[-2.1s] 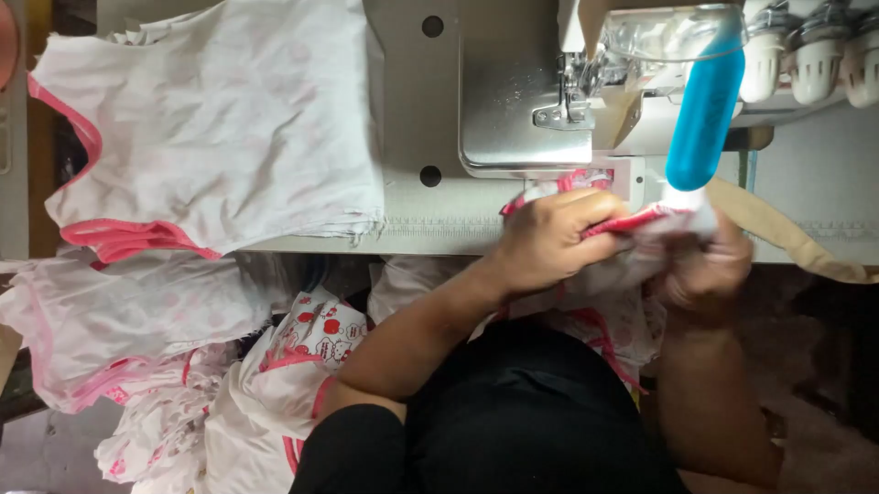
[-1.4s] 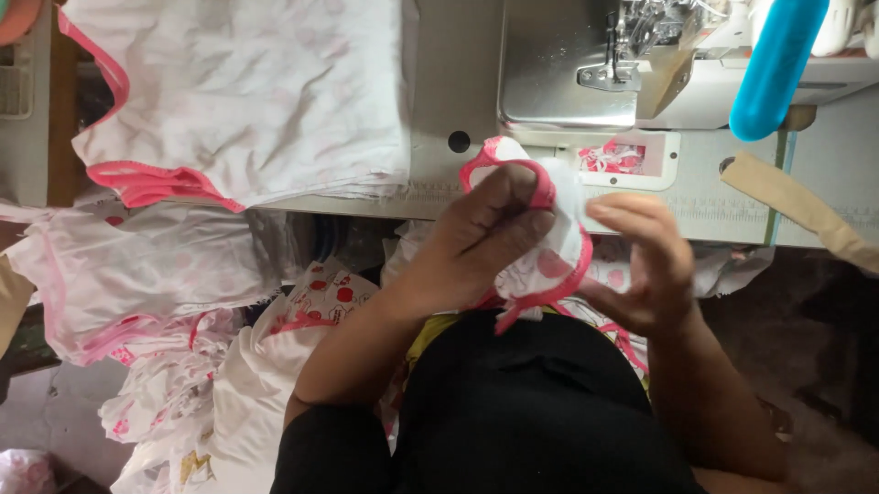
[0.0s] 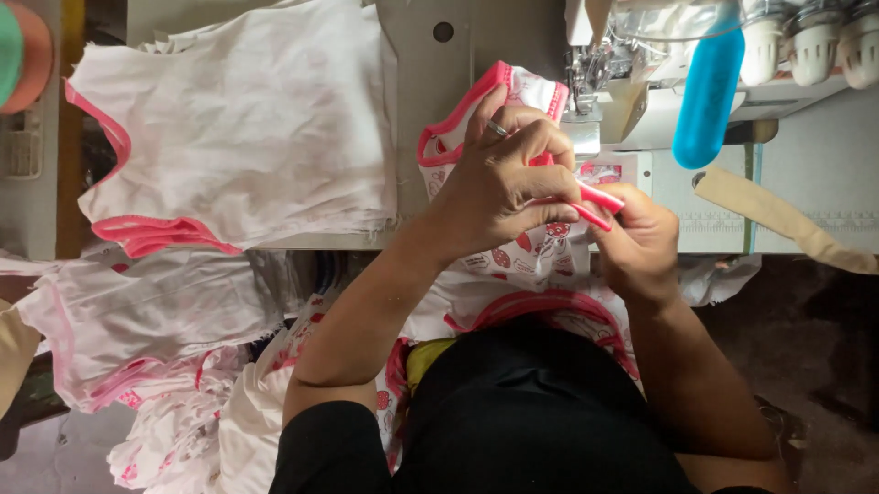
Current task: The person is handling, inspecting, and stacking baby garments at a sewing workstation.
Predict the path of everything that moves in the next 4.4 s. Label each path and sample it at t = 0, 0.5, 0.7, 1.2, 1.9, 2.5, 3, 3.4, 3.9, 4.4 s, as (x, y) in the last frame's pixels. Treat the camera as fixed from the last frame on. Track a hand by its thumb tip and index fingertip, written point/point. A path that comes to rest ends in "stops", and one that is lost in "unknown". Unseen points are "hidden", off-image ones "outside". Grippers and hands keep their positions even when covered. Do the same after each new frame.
white printed baby vest with pink trim: (508, 178) (504, 201) (524, 285) (532, 250) (477, 197) (468, 190) (465, 194) (471, 197) (467, 190) (458, 171)
left hand: (587, 211)/(568, 203) (566, 230)/(559, 224) (540, 319)/(530, 308) (539, 276)/(529, 263) (567, 140)/(565, 142) (559, 151)/(554, 144) (560, 151)/(550, 141) (560, 151)/(547, 140) (559, 144)/(555, 137) (567, 143)/(555, 149)
right hand: (582, 208)/(581, 197) (567, 254)/(588, 230) (572, 269)/(568, 266) (565, 265)/(546, 244) (555, 307)/(556, 298) (551, 220)/(575, 215) (562, 222)/(568, 222) (594, 240)/(601, 248) (560, 211)/(569, 214) (567, 239)/(561, 252)

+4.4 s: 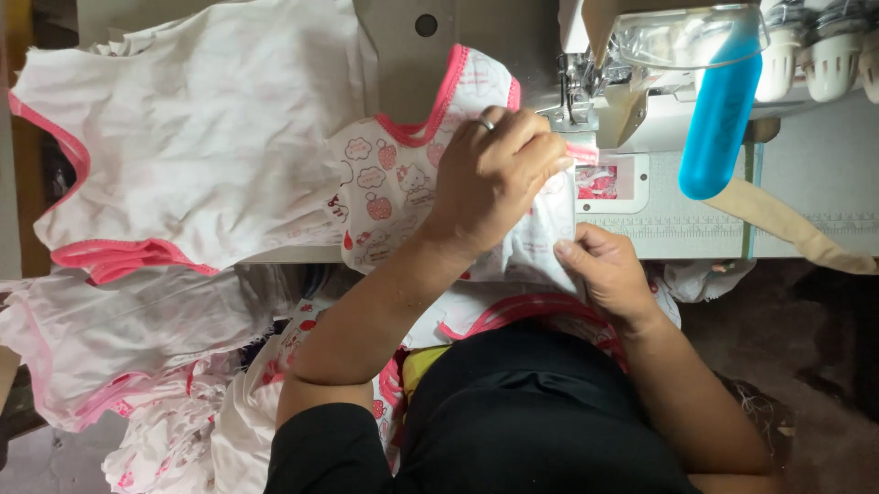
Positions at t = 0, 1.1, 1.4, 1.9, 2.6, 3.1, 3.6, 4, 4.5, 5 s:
white printed baby vest with pink trim: (446, 178) (487, 164) (486, 167) (484, 164) (486, 162) (453, 138) (461, 142) (462, 142) (463, 144) (466, 159)
left hand: (563, 152)/(550, 159) (554, 46)/(532, 33) (543, 23)/(535, 22) (545, 47)/(552, 46) (550, 50)/(559, 19) (544, 148)/(527, 158) (528, 143)/(527, 120) (501, 140)/(522, 128) (502, 142)/(521, 135) (546, 179)/(564, 156)
right hand: (563, 244)/(557, 257) (570, 208)/(571, 209) (573, 211)/(572, 208) (572, 208)/(570, 202) (573, 206)/(573, 203) (600, 185)/(606, 170) (593, 119)/(612, 107) (593, 129)/(596, 136) (648, 147)/(644, 161) (569, 268)/(570, 274)

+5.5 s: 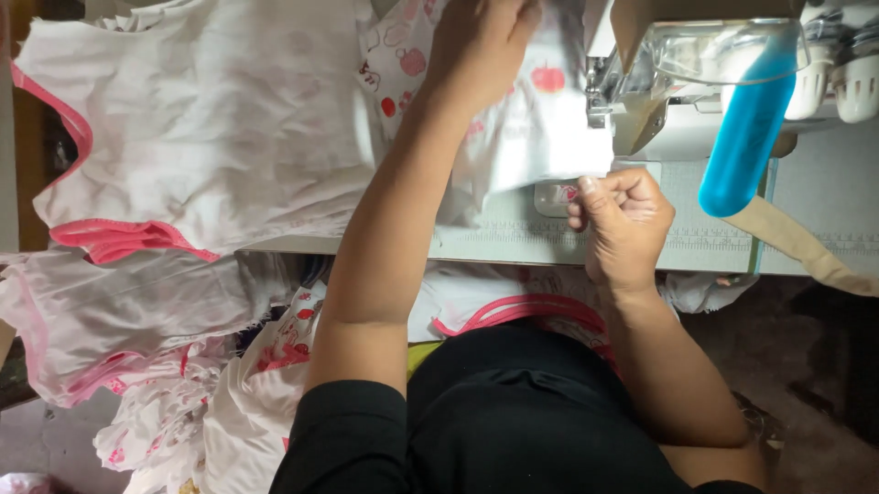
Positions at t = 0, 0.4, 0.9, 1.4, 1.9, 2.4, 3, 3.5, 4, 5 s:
white printed baby vest with pink trim: (501, 103) (470, 153) (592, 339) (197, 147) (212, 157) stops
white baby vest with strawberry print and pink trim: (501, 291) (501, 291) (501, 291) (501, 291) (501, 291) (551, 306) (528, 363) (461, 222) (451, 209) (450, 219)
left hand: (527, 9)/(516, 28) (428, 98)/(419, 53) (541, 306)/(592, 284) outside (316, 270)/(332, 268) (550, 320)/(560, 303) (469, 406)/(462, 370) (421, 157)/(413, 130) (464, 250)/(466, 234) (520, 255)/(514, 246)
right hand: (586, 181)/(600, 196) (553, 257)/(576, 186) (668, 392)/(664, 383) (373, 108)/(354, 114) (503, 285)/(493, 284) (610, 340)/(620, 331) (670, 391)/(665, 384) (548, 223)/(570, 199) (581, 330)/(606, 294) (607, 261)/(612, 260)

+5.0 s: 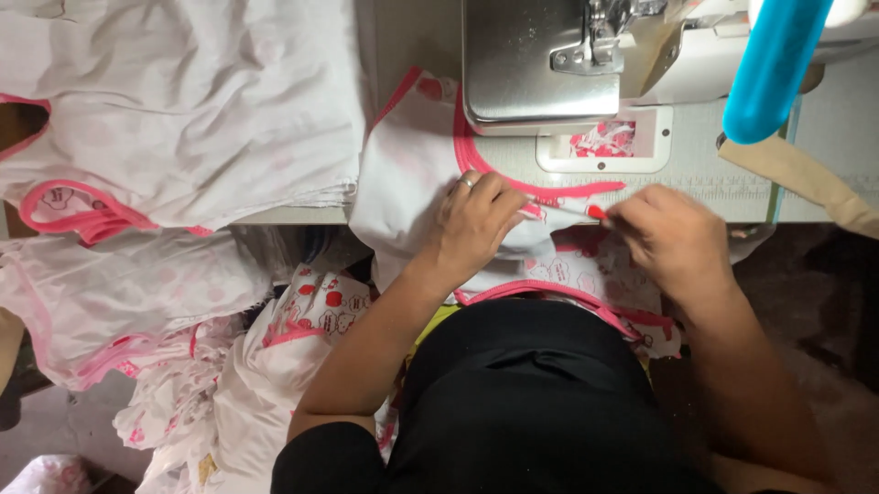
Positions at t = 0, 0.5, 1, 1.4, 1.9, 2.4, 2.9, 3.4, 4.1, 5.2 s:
white baby vest with strawberry print and pink trim: (446, 178) (444, 182) (433, 186) (422, 190) (413, 213) (415, 215) (419, 202) (430, 204) (526, 305) (440, 92)
left hand: (521, 212)/(515, 202) (510, 221)/(498, 208) (510, 223)/(495, 211) (489, 219)/(480, 212) (518, 217)/(507, 216) (519, 216)/(509, 213) (521, 197)/(517, 201) (509, 236)/(503, 236) (481, 340)/(490, 337) (590, 45)/(574, 58)
right hand: (615, 213)/(621, 212) (581, 190)/(604, 196) (552, 210)/(566, 177) (557, 195)/(572, 157) (535, 215)/(572, 158) (535, 221)/(588, 155) (553, 240)/(573, 214) (522, 249)/(521, 238) (577, 412)/(563, 404) (586, 140)/(581, 113)

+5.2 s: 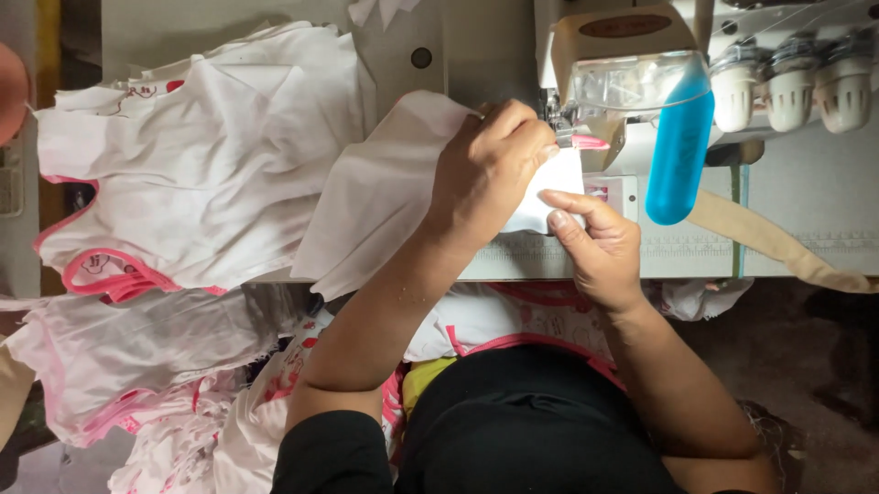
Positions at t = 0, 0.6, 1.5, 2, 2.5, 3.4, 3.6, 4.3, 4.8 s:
white baby vest with strawberry print and pink trim: (426, 185) (430, 175) (433, 176) (434, 169) (427, 176) (409, 178) (410, 179) (406, 166) (561, 288)
left hand: (550, 142)/(538, 151) (531, 65)/(511, 24) (533, 90)/(547, 67) (550, 66)/(529, 44) (519, 86)/(515, 92) (513, 145)/(532, 125) (511, 150)/(533, 116) (476, 68)/(481, 44) (614, 264)/(587, 251)
right hand: (557, 213)/(550, 191) (548, 208)/(553, 181) (558, 206)/(561, 182) (554, 206)/(559, 183) (556, 207)/(558, 184) (619, 167)/(617, 171) (561, 229)/(547, 229) (631, 217)/(627, 195) (669, 219)/(639, 202)

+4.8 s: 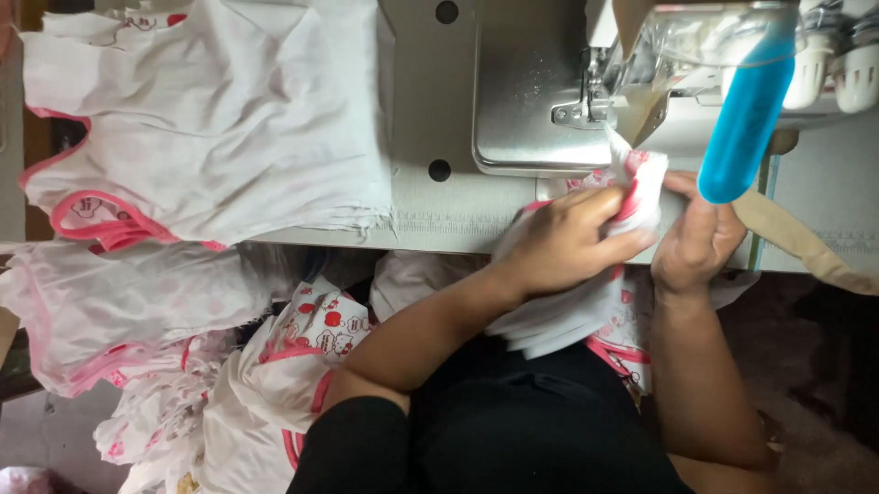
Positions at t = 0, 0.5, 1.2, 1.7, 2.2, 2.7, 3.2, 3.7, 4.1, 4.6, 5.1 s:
white baby vest with strawberry print and pink trim: (577, 268) (600, 296) (507, 242) (539, 189) (520, 204) (526, 198) (518, 206) (464, 257) (495, 258) (479, 260) (461, 185)
left hand: (638, 245)/(610, 231) (531, 390)/(505, 370) (474, 220)/(492, 143) (533, 189)/(513, 173) (604, 230)/(618, 220) (606, 213)/(593, 215) (596, 237)/(584, 228) (553, 275)/(539, 298) (525, 323)/(515, 309) (392, 235)/(383, 236) (562, 116)/(532, 109)
right hand: (698, 204)/(664, 184) (654, 205)/(657, 197) (592, 259)/(584, 249) (620, 178)/(611, 183) (594, 207)/(598, 191) (594, 214)/(606, 193) (596, 248)/(618, 234) (563, 245)/(564, 244) (539, 249)/(533, 225) (616, 264)/(611, 254) (541, 330)/(548, 327)

